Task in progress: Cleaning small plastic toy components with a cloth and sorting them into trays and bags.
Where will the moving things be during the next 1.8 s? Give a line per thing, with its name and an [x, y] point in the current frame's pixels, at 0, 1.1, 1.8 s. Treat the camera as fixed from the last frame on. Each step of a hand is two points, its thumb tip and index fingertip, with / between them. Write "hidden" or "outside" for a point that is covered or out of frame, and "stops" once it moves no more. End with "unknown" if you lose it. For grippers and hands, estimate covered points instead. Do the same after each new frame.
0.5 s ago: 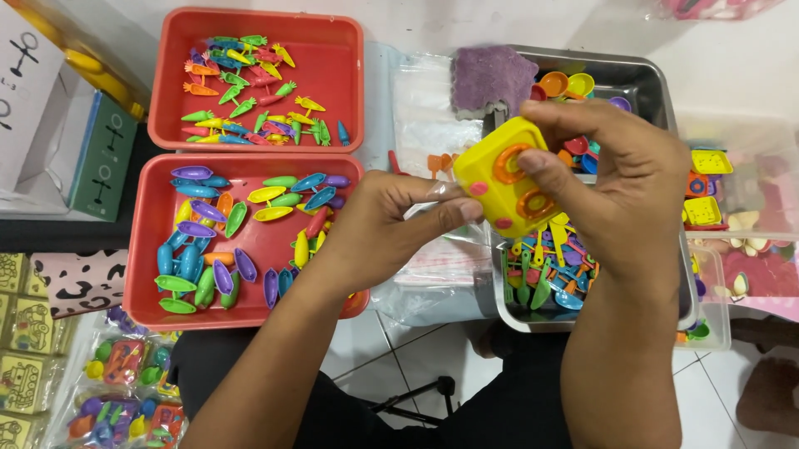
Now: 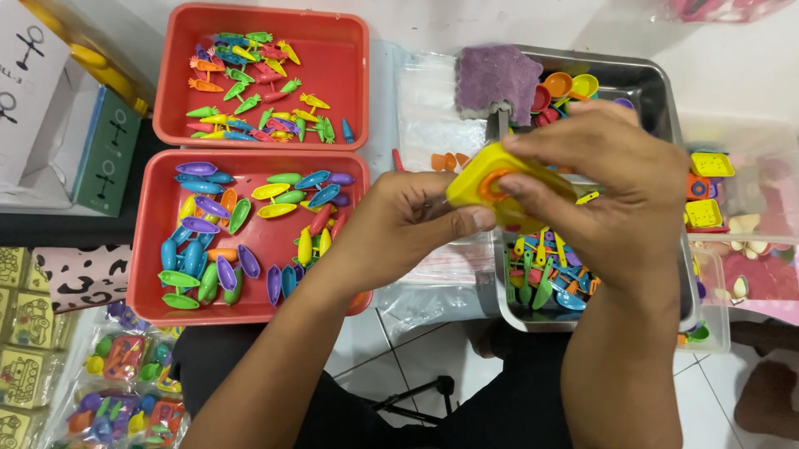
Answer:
yellow toy stove with orange burners: [506, 185] [489, 193] [479, 195]
small clear plastic bag: [443, 215] [495, 153] [484, 148]
left hand: [482, 221]/[490, 218] [474, 199]/[491, 187] [470, 195]/[486, 155]
right hand: [499, 187]/[515, 141] [466, 229]/[500, 140] [477, 221]/[532, 118]

